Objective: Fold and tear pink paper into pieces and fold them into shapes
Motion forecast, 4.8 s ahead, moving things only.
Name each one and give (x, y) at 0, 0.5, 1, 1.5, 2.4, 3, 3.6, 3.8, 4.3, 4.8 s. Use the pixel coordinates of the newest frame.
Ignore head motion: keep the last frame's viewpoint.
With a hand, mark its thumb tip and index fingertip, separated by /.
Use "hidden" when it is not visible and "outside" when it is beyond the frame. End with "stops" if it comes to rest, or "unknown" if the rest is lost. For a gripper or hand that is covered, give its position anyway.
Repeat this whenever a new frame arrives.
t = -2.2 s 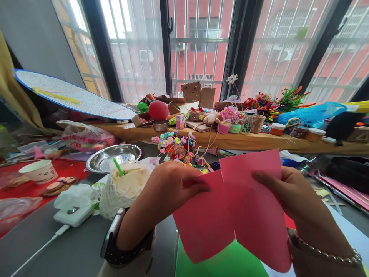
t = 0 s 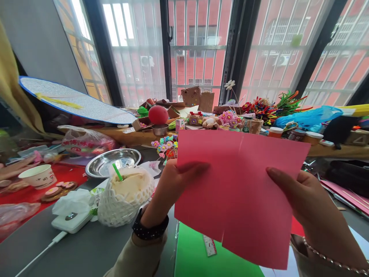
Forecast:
partly torn pink paper sheet: (234, 190) (236, 196) (238, 193) (243, 202) (241, 203) (235, 202) (230, 198) (228, 193) (230, 191) (231, 184)
left hand: (209, 166)/(208, 167) (208, 165)/(208, 164) (211, 169)/(212, 168) (210, 169)/(213, 170) (206, 167)/(211, 162) (205, 165)/(206, 159) (202, 163)/(202, 157) (199, 161)/(199, 154) (199, 161)/(200, 159) (205, 164)/(205, 162)
right hand: (267, 171)/(262, 173) (269, 167)/(265, 169) (272, 169)/(264, 169) (271, 169)/(266, 172) (267, 172)/(262, 173) (262, 176)/(257, 177) (257, 174)/(253, 174) (257, 174)/(254, 176) (257, 172)/(256, 174) (262, 169)/(259, 172)

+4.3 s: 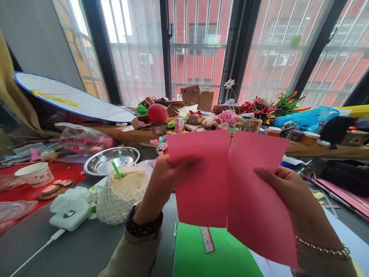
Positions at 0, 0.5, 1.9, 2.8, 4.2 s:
partly torn pink paper sheet: (228, 189) (229, 182) (231, 183) (223, 166) (230, 158)
left hand: (199, 160)/(199, 157) (204, 162)/(205, 160) (206, 163)/(204, 159) (198, 156)/(198, 152) (208, 165)/(209, 161)
right hand: (255, 170)/(254, 172) (260, 168)/(257, 170) (260, 167)/(256, 166) (258, 171)/(254, 167) (267, 163)/(261, 157)

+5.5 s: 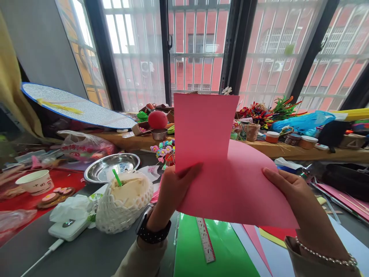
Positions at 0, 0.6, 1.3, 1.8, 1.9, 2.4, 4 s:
partly torn pink paper sheet: (227, 165) (228, 172) (231, 166) (230, 164) (228, 164) (229, 165) (204, 185)
left hand: (200, 166)/(198, 172) (199, 169)/(194, 176) (201, 167)/(196, 175) (199, 165)/(196, 174) (200, 165)/(196, 174) (200, 166)/(196, 177) (192, 186)/(178, 191)

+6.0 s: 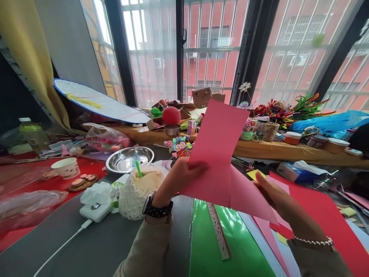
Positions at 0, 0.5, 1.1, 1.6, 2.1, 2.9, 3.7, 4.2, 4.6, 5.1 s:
partly torn pink paper sheet: (228, 167) (233, 159) (241, 152) (241, 156) (239, 158) (245, 164) (238, 167) (240, 168) stops
left hand: (209, 166)/(207, 172) (214, 167)/(212, 168) (214, 163)/(209, 168) (216, 163)/(213, 167) (220, 163)/(218, 165) (222, 167)/(220, 171) (218, 168)/(215, 171) stops

